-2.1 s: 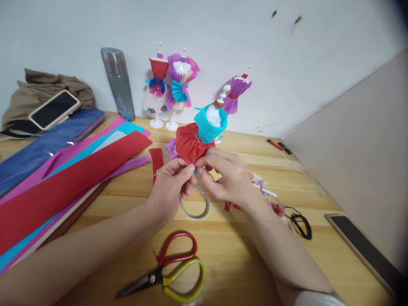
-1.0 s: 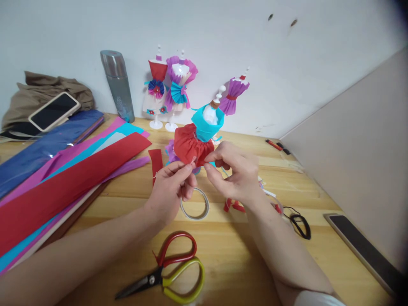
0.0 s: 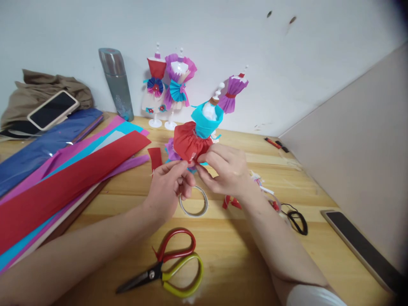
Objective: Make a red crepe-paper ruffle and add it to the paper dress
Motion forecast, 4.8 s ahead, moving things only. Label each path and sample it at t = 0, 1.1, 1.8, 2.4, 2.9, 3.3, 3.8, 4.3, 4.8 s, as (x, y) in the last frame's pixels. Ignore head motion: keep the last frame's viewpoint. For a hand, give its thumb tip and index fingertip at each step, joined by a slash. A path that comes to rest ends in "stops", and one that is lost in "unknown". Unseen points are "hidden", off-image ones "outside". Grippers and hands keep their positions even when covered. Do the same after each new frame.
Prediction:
left hand: (194, 160)/(189, 175) (190, 157)/(186, 167) (199, 159)/(187, 170) (201, 158)/(188, 170) (203, 162)/(189, 174) stops

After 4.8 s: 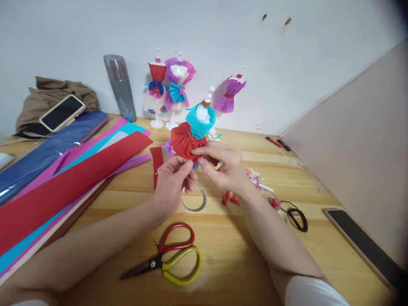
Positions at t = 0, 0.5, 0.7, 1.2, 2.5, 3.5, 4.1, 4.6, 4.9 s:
left hand: (201, 158)/(188, 167) (200, 158)/(187, 167) (198, 158)/(189, 167) (194, 157)/(189, 162) (202, 158)/(194, 170) (181, 159)/(173, 165) (179, 164)/(169, 161) (175, 154)/(165, 161) (170, 169)/(171, 167)
right hand: (202, 158)/(192, 158) (208, 154)/(195, 154) (209, 148)/(201, 149) (207, 144)/(207, 139) (191, 131)/(216, 95) (196, 179)/(197, 183) (186, 191)/(186, 199) (172, 217)/(173, 221) (163, 247)/(165, 244)

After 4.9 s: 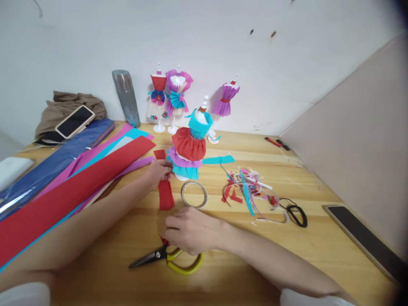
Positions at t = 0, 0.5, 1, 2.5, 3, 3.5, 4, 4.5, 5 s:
mini mannequin in a turquoise, red and purple tiered paper dress: (190, 144) (192, 145) (184, 136) (172, 175) (180, 187) (170, 183) (157, 176) (163, 175) (164, 174)
left hand: (173, 170)/(173, 167) (181, 177)/(179, 184) (184, 175)/(181, 188) unknown
right hand: (168, 240)/(169, 238) (169, 237)/(172, 235) (164, 249)/(169, 238) (195, 179)/(183, 172) (199, 184)/(187, 162) (172, 177)/(172, 162) (154, 176)/(153, 149) (169, 167)/(166, 158) (171, 165)/(165, 159)

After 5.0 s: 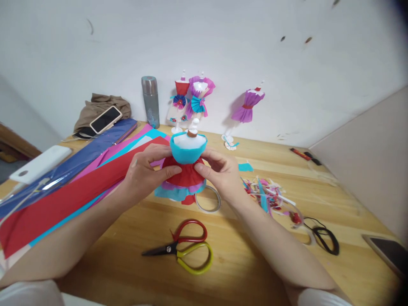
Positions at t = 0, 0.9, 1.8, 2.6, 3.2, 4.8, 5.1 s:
mini mannequin in a turquoise, red and purple tiered paper dress: (184, 172) (183, 170) (183, 168) (183, 169) (183, 169) (180, 165) (173, 156)
scissors with red and yellow handles: (178, 248) (178, 248) (178, 248) (178, 248) (178, 248) (178, 248) (194, 256)
left hand: (182, 165)/(184, 155) (180, 161)/(180, 147) (181, 143)/(186, 138) (179, 142)/(176, 149) (186, 140)/(179, 146) (181, 190)/(183, 181) (176, 195)/(183, 200)
right hand: (192, 164)/(186, 157) (198, 160)/(193, 156) (208, 131)/(200, 133) (202, 146)/(204, 154) (201, 141)/(201, 151) (188, 255)/(179, 247) (210, 259)/(186, 257)

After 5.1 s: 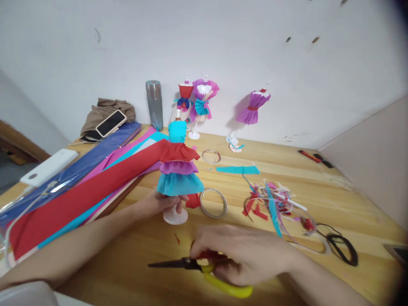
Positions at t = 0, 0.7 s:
mini mannequin in a turquoise, red and purple tiered paper dress: (178, 160) (180, 173)
scissors with red and yellow handles: (200, 264) (241, 182)
left hand: (181, 199)/(188, 204) (182, 217)/(197, 230)
right hand: (217, 268)/(192, 265) (229, 197)/(229, 174)

